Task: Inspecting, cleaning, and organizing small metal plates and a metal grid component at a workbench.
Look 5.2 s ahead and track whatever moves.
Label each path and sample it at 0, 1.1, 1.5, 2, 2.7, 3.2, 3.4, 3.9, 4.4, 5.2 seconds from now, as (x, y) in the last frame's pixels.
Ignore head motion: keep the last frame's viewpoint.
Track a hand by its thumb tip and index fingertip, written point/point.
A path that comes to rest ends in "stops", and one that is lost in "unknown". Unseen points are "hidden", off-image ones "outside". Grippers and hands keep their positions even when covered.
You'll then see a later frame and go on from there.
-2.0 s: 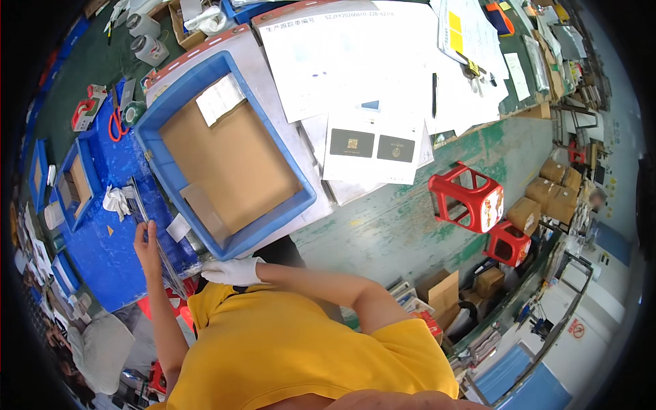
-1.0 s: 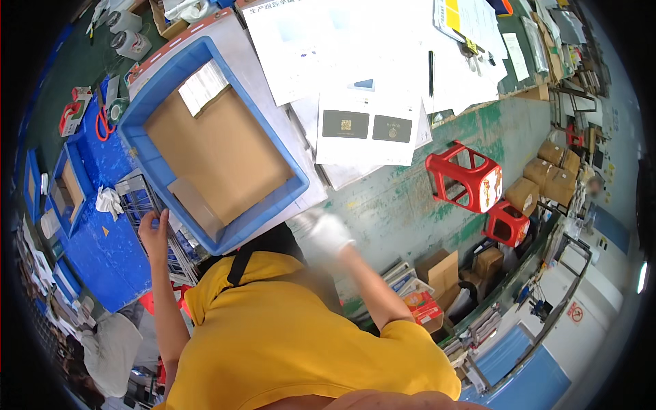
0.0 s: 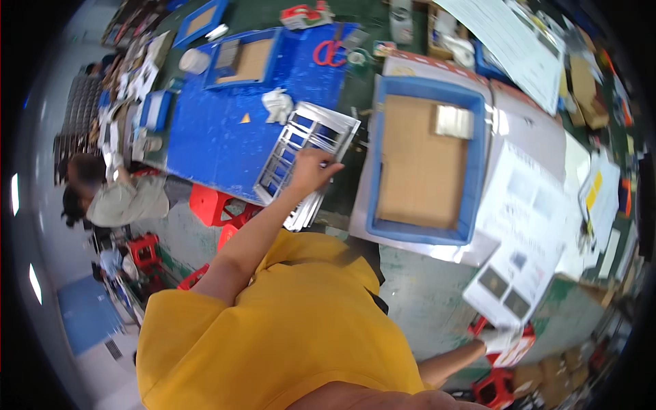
printed order sheet with two dark card pictures: (511, 277) (214, 247) (189, 207) (243, 139) (234, 129) (231, 131) (232, 131) (233, 129) (228, 128) (226, 126)
bundle of metal grid frames: (305, 162) (232, 155) (232, 155) (232, 155) (322, 153) (326, 156) (332, 157) stops
left hand: (341, 168)/(331, 164) (253, 168)/(225, 124) (195, 196)/(208, 179) (214, 137)/(217, 138) (209, 132)/(211, 130) (208, 136)/(213, 135) (209, 137)/(214, 136) (211, 138)/(216, 135) (207, 138)/(213, 136) (205, 136)/(212, 136)
right hand: (516, 326)/(520, 322) (225, 226)/(219, 217) (170, 194)/(168, 190) (279, 162)/(290, 144) (346, 179)/(365, 179) (358, 179)/(369, 179) (364, 179)/(376, 179) stops

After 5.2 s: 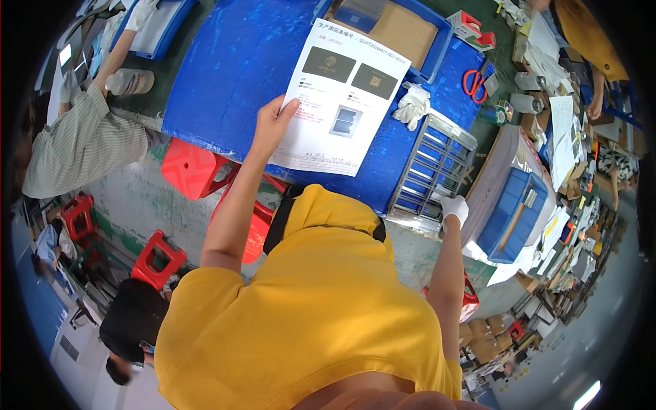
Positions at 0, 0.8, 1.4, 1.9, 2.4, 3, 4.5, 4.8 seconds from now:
printed order sheet with two dark card pictures: (337, 99) (349, 100) (351, 102) (354, 112) (366, 128) (361, 128) (352, 127) (351, 131)
bundle of metal grid frames: (434, 175) (450, 175) (459, 174) (468, 221) (448, 217) (449, 209) (449, 206) (447, 214)
left hand: (297, 102)/(300, 101) (305, 98)/(307, 95) (311, 94)/(312, 95) (314, 106)/(315, 105) (335, 118)/(332, 117) (334, 116)/(332, 114) (327, 122)/(320, 99) (329, 119)/(326, 96)
right hand: (444, 198)/(452, 200) (457, 205)/(457, 204) (426, 180)/(429, 186) (454, 208)/(456, 213) (447, 194)/(449, 199) (456, 197)/(457, 201) (455, 201)/(455, 203) (453, 206)/(453, 210)

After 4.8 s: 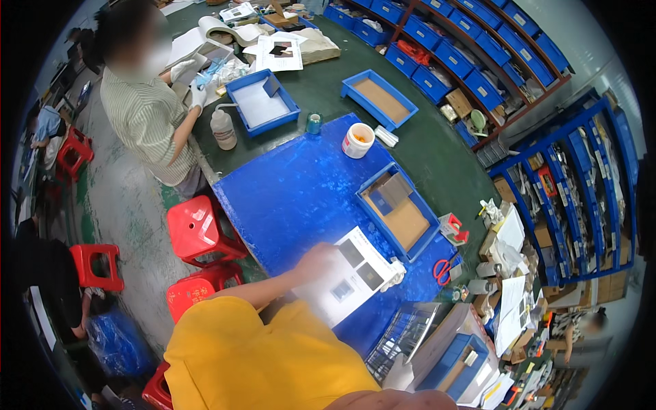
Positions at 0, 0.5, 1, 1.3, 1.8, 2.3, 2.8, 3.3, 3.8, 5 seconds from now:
bundle of metal grid frames: (402, 341) (400, 340) (420, 339) (434, 330) (392, 338) (359, 370) outside (310, 407) (314, 385) (339, 347)
left hand: (332, 263)/(338, 247) (349, 278)/(359, 267) (360, 298)/(369, 288) (396, 303)/(400, 301) (380, 324)/(382, 323) (353, 352)/(353, 352) (317, 399)/(316, 398) (341, 366)/(360, 371) (350, 351)/(372, 352) (340, 344)/(367, 346)
right hand: (402, 354)/(400, 360) (398, 353)/(398, 357) (417, 357)/(419, 361) (438, 350)/(429, 341) (406, 362)/(401, 354) (373, 390)/(361, 377) outside outside/(298, 406) (309, 387)/(305, 382) (335, 349)/(332, 346)

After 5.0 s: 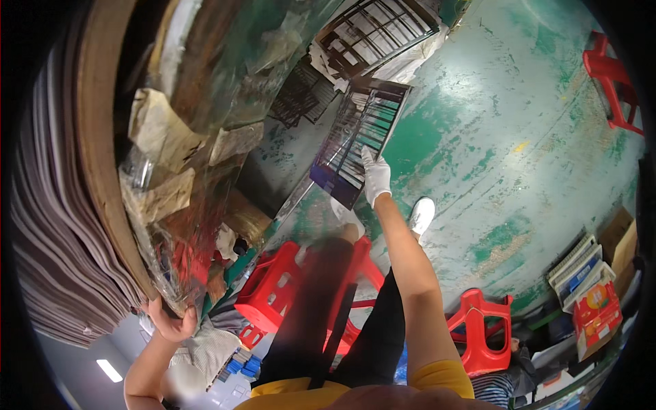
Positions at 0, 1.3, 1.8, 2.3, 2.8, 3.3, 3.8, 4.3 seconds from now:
bundle of metal grid frames: (361, 138) (335, 147) (313, 135) (280, 105) (298, 87) (298, 87) hidden hidden
left hand: (188, 306)/(151, 289) (149, 334)/(112, 329) (149, 313)/(114, 300) (149, 287)/(119, 264) (156, 287)/(129, 258) (204, 279)/(172, 255) (220, 280)/(182, 260) (161, 328)/(147, 295)
right hand: (365, 149)/(369, 146) (339, 157)/(341, 164) (313, 139)/(317, 144) (285, 117)/(294, 121) (310, 93)/(320, 83) (407, 216)/(415, 205) (358, 274)/(357, 244) (188, 312)/(188, 288)

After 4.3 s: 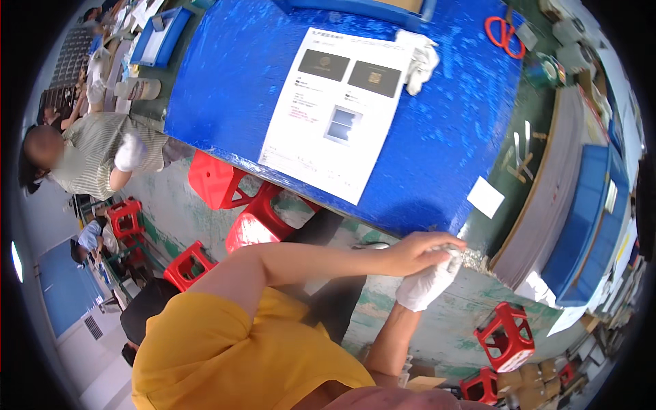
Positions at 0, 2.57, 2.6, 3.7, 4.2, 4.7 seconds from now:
printed order sheet with two dark card pictures: (334, 111) (449, 118) (449, 117) (456, 115) stops
stack of small dark metal plates: hidden outside outside (431, 121) (425, 113) (423, 114)
left hand: (449, 260)/(467, 242) outside outside (424, 172)/(440, 106) (418, 186)/(440, 111) (413, 172)/(437, 114)
right hand: (447, 258)/(452, 246) (493, 153)/(510, 145) (495, 155)/(510, 146) (437, 133)/(445, 110) (426, 142)/(433, 117) (424, 140)/(435, 115)

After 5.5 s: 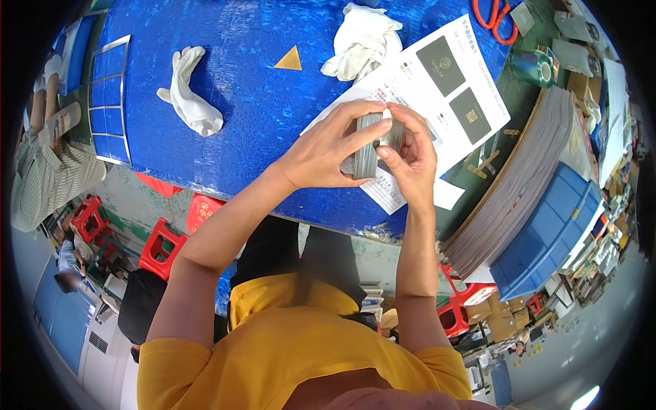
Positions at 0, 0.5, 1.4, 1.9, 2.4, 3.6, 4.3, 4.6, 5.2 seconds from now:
left hand: (366, 176)/(392, 125) (365, 174)/(394, 125) (367, 173)/(393, 124) (368, 173)/(397, 125) (369, 174)/(396, 126) (368, 171)/(395, 126) (371, 175)/(386, 111) stops
right hand: (376, 148)/(393, 110) (377, 147)/(393, 109) (377, 148)/(391, 109) (396, 140)/(400, 111) (376, 147)/(383, 111) (390, 143)/(392, 111) (378, 147)/(390, 110) stops

